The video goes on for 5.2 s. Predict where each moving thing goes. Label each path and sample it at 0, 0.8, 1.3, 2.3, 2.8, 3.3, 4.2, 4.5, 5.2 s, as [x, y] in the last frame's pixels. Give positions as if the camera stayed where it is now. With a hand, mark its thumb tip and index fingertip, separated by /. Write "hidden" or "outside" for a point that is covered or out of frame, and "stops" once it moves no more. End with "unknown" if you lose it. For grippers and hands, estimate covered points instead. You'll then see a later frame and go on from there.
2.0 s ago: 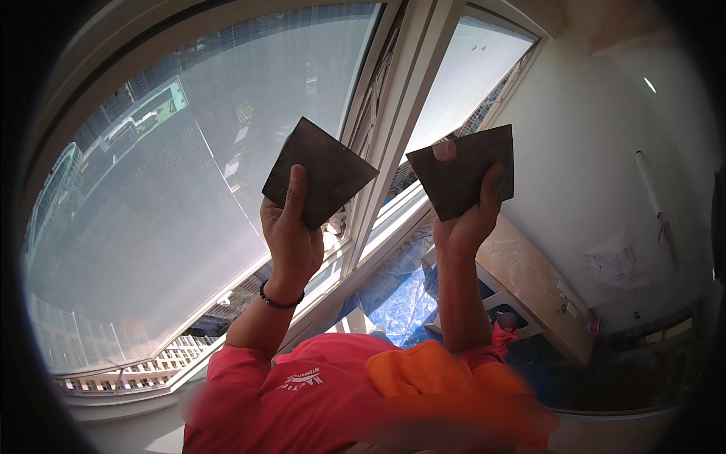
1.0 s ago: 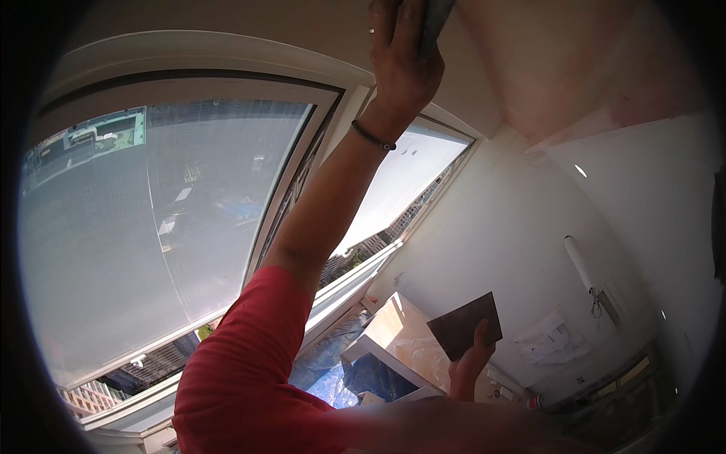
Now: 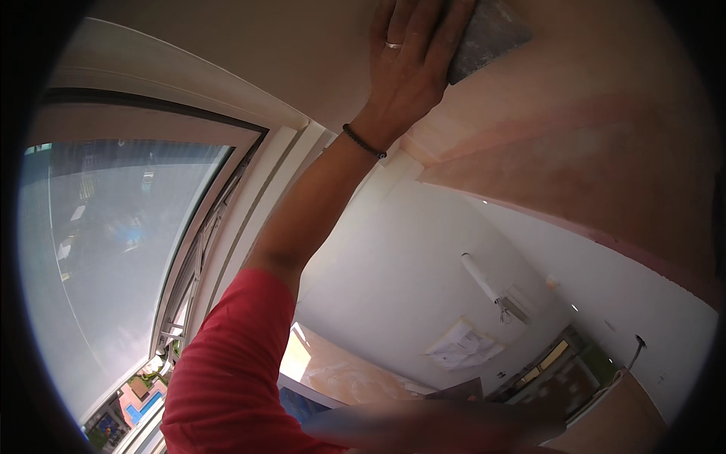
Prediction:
square metal putty scraper: [476, 34] [456, 45] [436, 82] [467, 25] [472, 16] [480, 13] [456, 50] [450, 59] [412, 143]
square metal putty scraper: [458, 393] hidden hidden hidden hidden hidden hidden hidden [439, 407]
left hand: [444, 39]/outside [437, 46]/[445, 9] [415, 92]/[430, 69] [434, 14]/outside [444, 21]/outside outside [438, 4]/outside [425, 62]/[438, 26] [401, 156]/[417, 130]

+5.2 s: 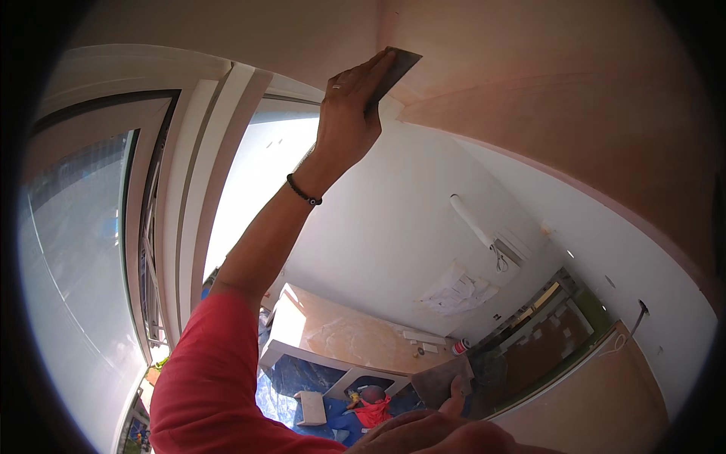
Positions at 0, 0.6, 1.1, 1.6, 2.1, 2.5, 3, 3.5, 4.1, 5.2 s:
square metal putty scraper: [388, 75] [312, 343] [313, 368] [363, 59] [392, 42] hidden hidden hidden [323, 136] [351, 112]
square metal putty scraper: [442, 382] [335, 355] [356, 362] [380, 359] [395, 379] [375, 372] [389, 378] [395, 385] [387, 377] [401, 338]
left hand: [374, 94]/[393, 57] [305, 357]/[308, 335] [306, 376]/[324, 366] [348, 41]/[368, 35] outside unknown
right hand: [459, 375]/[453, 370] [353, 345]/[341, 339] [370, 352]/[355, 345] [398, 353]/[382, 344] [408, 377]/[397, 367] [389, 368]/[377, 360] [401, 377]/[392, 367] [395, 388]/[397, 375] [404, 370]/[389, 359] [419, 334]/[406, 322]

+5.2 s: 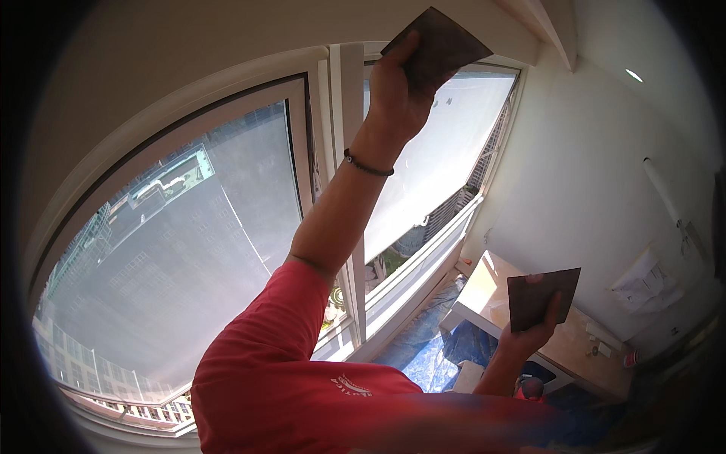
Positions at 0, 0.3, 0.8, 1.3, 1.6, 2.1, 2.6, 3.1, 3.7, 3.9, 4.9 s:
square metal putty scraper: [436, 49] hidden hidden hidden hidden hidden hidden [427, 331] hidden hidden hidden
square metal putty scraper: [541, 299] [553, 314] [560, 331] [558, 341] [555, 344] [555, 343] [549, 336] [477, 307] [490, 301] [491, 301] [507, 301]
left hand: [409, 39]/[429, 30] outside outside outside outside outside unknown
right hand: [560, 297]/[554, 283] [560, 314]/[566, 296] [579, 329]/[570, 310] [578, 342]/[572, 321] [574, 344]/[571, 320] [572, 347]/[572, 320] [568, 340]/[567, 311] [490, 306]/[480, 287] [493, 300]/[494, 284] [500, 297]/[495, 280] [506, 300]/[512, 287]

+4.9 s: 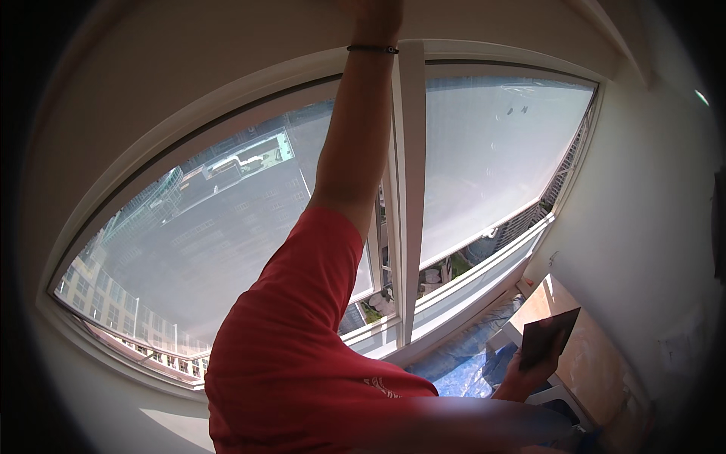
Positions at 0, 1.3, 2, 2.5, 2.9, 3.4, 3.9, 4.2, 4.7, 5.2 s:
square metal putty scraper: hidden [514, 256] [439, 331] [425, 321] [453, 358] [438, 201] [177, 42] [138, 132] [321, 394] [342, 409]
square metal putty scraper: [548, 337] [556, 349] [517, 367] [503, 395] [494, 429] outside outside outside [419, 444] outside
left hand: outside [512, 257]/[515, 242] [435, 345]/[447, 322] [412, 316]/[427, 311] [443, 354]/[456, 346] [424, 223]/[447, 205] [163, 50]/[167, 35] [147, 185]/[141, 141] [325, 401]/[320, 394] [326, 397]/[364, 386]
right hand: [546, 335]/[557, 322] [575, 353]/[574, 334] [537, 370]/[541, 354] [520, 404]/[540, 380] [497, 435]/[524, 424] outside outside outside outside/[447, 422] outside

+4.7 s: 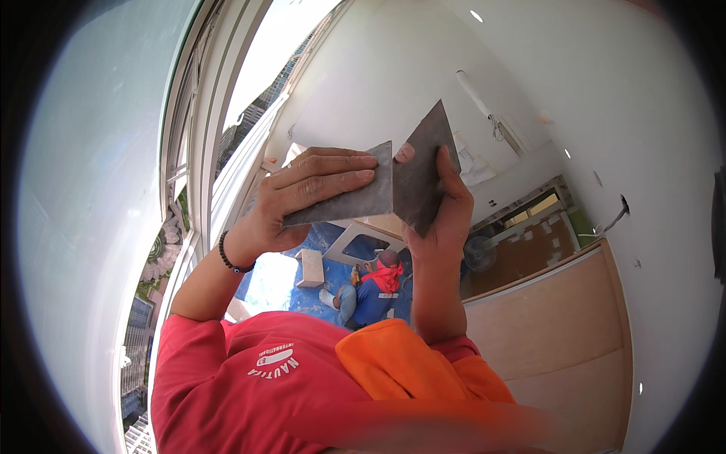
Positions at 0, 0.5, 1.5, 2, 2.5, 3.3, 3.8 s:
square metal putty scraper: [349, 188] [370, 187] hidden hidden hidden hidden hidden
square metal putty scraper: [424, 168] [473, 174] [577, 167] [577, 205] [563, 214] [542, 213] [540, 213]
left hand: [343, 206]/[369, 169] [364, 177]/[363, 161] unknown
right hand: [457, 152]/[432, 137] [495, 173]/[492, 146] [599, 175]/[588, 158] [594, 212]/[586, 200] [580, 218]/[577, 206] [558, 215]/[551, 208] [555, 216]/[550, 210]

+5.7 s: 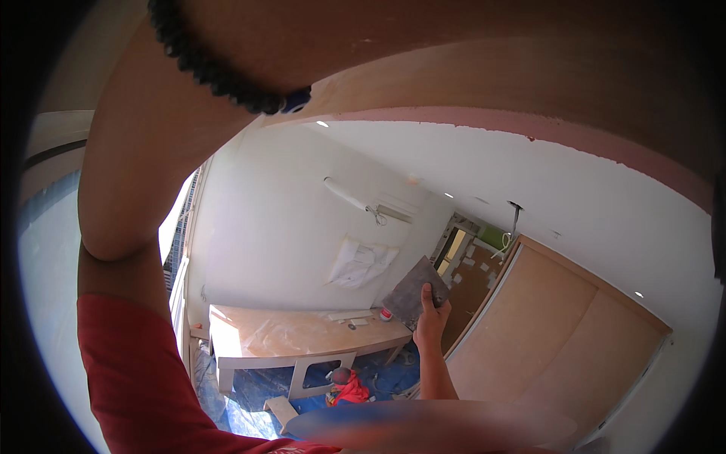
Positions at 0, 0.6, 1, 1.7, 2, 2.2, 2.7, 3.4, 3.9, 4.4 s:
square metal putty scraper: hidden [326, 29] [344, 19] outside outside outside [305, 46] [340, 18] outside [296, 56]
square metal putty scraper: [415, 294] [408, 298] [415, 296] [410, 293] [405, 294] [404, 296] [407, 302] [407, 295] [404, 299] [406, 306]
left hand: outside [344, 47]/[368, 27] [338, 38]/[387, 8] unknown
right hand: [427, 285]/[421, 285] [418, 289]/[415, 287] [425, 287]/[422, 284] [421, 285]/[417, 282] [414, 287]/[411, 285] [412, 290]/[409, 288] [415, 295]/[414, 292] [416, 288]/[413, 285] [411, 292]/[409, 290] [415, 298]/[412, 297]

